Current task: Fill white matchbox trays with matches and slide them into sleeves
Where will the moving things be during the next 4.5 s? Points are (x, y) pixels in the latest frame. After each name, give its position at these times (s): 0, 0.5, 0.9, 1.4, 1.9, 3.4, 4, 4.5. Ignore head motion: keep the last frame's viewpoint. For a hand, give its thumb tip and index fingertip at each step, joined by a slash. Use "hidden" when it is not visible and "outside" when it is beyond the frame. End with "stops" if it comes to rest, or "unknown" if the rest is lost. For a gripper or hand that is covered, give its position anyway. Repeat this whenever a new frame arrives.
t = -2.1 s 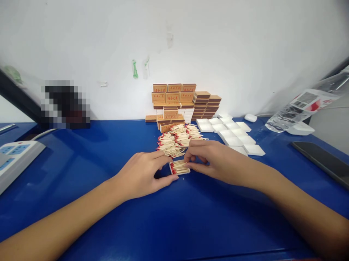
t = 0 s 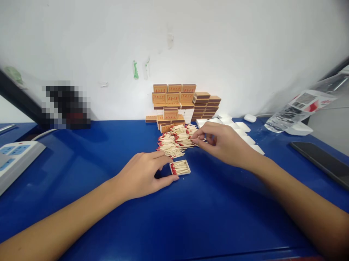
red-tipped match: hidden hidden hidden (187, 136) (179, 162) (182, 152) (181, 150) (179, 167)
right hand: (194, 141)/(195, 142) (186, 138)/(185, 138) (186, 138)/(188, 140) (189, 139)/(192, 139) (185, 161)/(186, 163) (185, 154)/(193, 161) (182, 151)/(188, 159) (186, 167)/(190, 172)

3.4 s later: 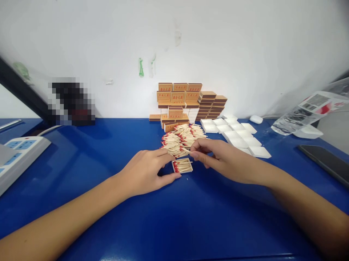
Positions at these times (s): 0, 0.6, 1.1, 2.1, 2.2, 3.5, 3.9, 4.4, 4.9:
red-tipped match: (187, 151) (186, 150) (183, 166) (183, 164) (183, 164) hidden hidden hidden hidden
right hand: (190, 154)/(198, 161) (187, 151)/(192, 159) (190, 167)/(194, 171) (189, 165)/(190, 169) (189, 165)/(190, 168) (193, 160)/(198, 163) (198, 135)/(198, 137) (191, 171)/(194, 171) (195, 141)/(197, 141)

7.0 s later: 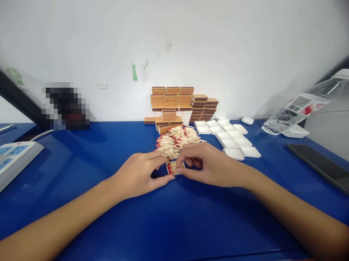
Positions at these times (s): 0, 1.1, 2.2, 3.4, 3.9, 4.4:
white matchbox tray: (175, 168) (175, 171) (175, 167) (177, 168) (181, 161) (186, 151)
orange matchbox sleeve: (200, 96) (200, 96) (200, 96) (168, 155) (164, 149) (167, 153)
left hand: (171, 176)/(168, 169) (173, 179)/(168, 170) (171, 175)/(168, 166) (167, 164)/(170, 145) (166, 157)/(167, 146) (170, 162)/(168, 156)
right hand: (180, 171)/(180, 173) (179, 170)/(180, 175) (208, 92)/(211, 98) (175, 148)/(182, 159) (186, 169)/(183, 157) (192, 158)/(184, 144)

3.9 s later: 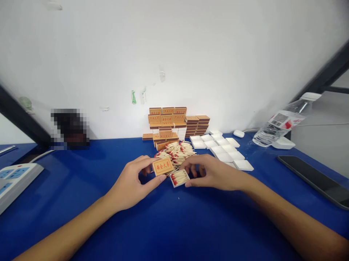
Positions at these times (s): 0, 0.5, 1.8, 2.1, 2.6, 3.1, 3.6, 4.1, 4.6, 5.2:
white matchbox tray: (179, 178) (184, 168) hidden hidden hidden hidden hidden hidden hidden hidden
orange matchbox sleeve: (163, 167) (166, 171) (147, 147) (135, 142) (134, 136) (137, 137) stops
white matchbox tray: (199, 144) (199, 144) (199, 144) (199, 144) (199, 144) (199, 144) (199, 144) (171, 188) (171, 196) (170, 202)
left hand: (165, 175)/(165, 163) (169, 180)/(167, 173) (148, 154)/(147, 145) (134, 144)/(131, 136) (137, 138)/(133, 136) (143, 158)/(143, 160) (150, 167)/(149, 163) (173, 201)/(167, 177) (170, 206)/(161, 196) (169, 213)/(157, 202)
right hand: (185, 186)/(181, 173) (189, 175)/(181, 161) (176, 182)/(169, 156) (182, 171)/(175, 168) (186, 165)/(180, 168) (211, 141)/(209, 144) (204, 146)/(202, 149) (180, 193)/(177, 197) (175, 165)/(174, 165) (162, 169)/(165, 167)

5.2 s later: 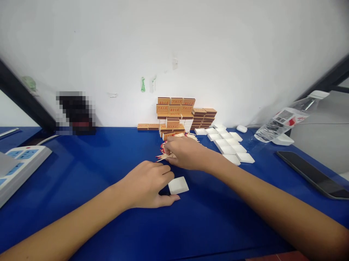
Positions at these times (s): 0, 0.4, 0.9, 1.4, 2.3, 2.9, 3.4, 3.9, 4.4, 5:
white matchbox tray: (178, 186) (179, 187) (177, 177) (176, 172) (177, 173) (177, 172) (177, 172) (177, 172) (176, 172) (179, 182)
small bunch of red-tipped matches: (165, 157) (165, 156) (179, 151) (181, 172) (180, 173) (181, 173) (181, 174) (180, 169) (178, 168) (180, 176)
left hand: (177, 196)/(165, 186) (178, 196)/(167, 186) (175, 184)/(167, 178) (175, 178)/(167, 172) (167, 176)/(167, 175) (172, 173)/(170, 176) (169, 175)/(168, 181) (174, 175)/(174, 176) (173, 177)/(170, 167) (175, 189)/(169, 180)
right hand: (169, 157)/(171, 155) (167, 156)/(169, 155) (180, 151)/(181, 153) (186, 170)/(187, 174) (185, 173)/(185, 177) (184, 173)/(183, 176) (186, 176)/(183, 179) (183, 172)/(183, 175) (182, 168)/(180, 172) (180, 165)/(183, 168)

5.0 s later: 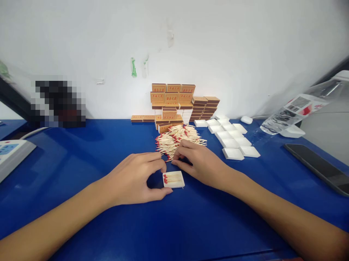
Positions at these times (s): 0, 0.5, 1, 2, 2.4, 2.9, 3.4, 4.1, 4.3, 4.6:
white matchbox tray: (173, 179) (170, 175) stops
small bunch of red-tipped matches: hidden hidden (176, 158) (177, 159) (171, 171) (173, 171) (172, 172) stops
left hand: (169, 187)/(163, 177) (166, 183)/(158, 173) (165, 183)/(158, 173) (167, 181)/(162, 172) (169, 179)/(163, 171) (166, 182)/(164, 170) (169, 181)/(163, 171) stops
right hand: (175, 160)/(178, 163) (177, 159)/(178, 159) (183, 161)/(184, 160) (182, 157)/(185, 159) (182, 168)/(180, 170) (182, 170)/(189, 169) (181, 170)/(185, 173) (181, 170)/(182, 176) (179, 172)/(182, 176) (179, 172)/(175, 173)

